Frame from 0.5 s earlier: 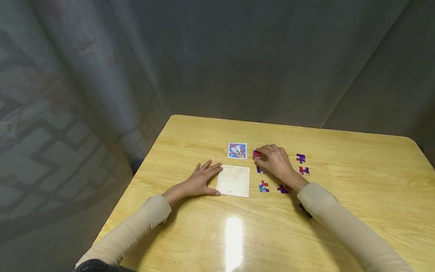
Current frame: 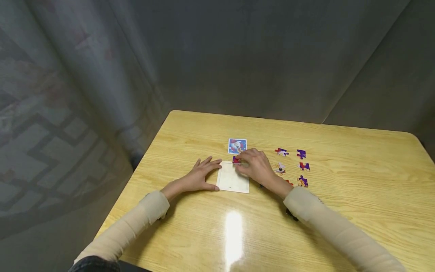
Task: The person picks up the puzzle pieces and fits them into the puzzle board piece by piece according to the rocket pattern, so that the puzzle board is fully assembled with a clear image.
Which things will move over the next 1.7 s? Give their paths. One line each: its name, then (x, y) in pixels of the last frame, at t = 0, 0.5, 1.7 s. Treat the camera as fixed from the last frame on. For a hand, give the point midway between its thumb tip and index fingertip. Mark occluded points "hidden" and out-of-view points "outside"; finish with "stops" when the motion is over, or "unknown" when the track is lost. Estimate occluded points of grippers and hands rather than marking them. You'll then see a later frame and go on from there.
red and purple corner puzzle piece: (237, 160) (230, 164) (225, 165)
right hand: (239, 164) (231, 168) (229, 165)

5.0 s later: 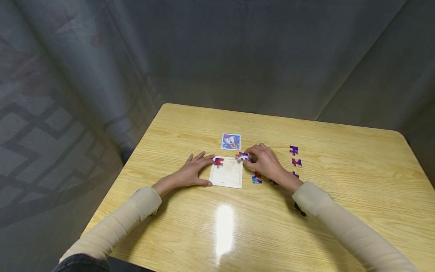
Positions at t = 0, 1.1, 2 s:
purple, white and red edge puzzle piece: (243, 156) (229, 161) (227, 162)
right hand: (247, 159) (233, 164) (231, 164)

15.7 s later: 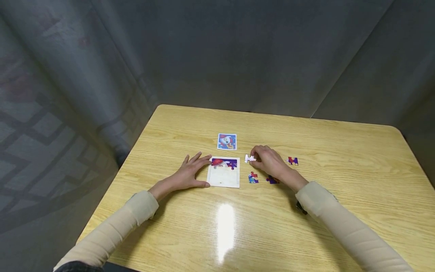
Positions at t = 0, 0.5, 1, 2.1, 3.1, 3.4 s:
mostly white puzzle piece with purple edge: (250, 159) (250, 159) (252, 157) (225, 162) (218, 169) (217, 169)
right hand: (253, 160) (254, 161) (255, 158) (227, 165) (221, 172) (219, 171)

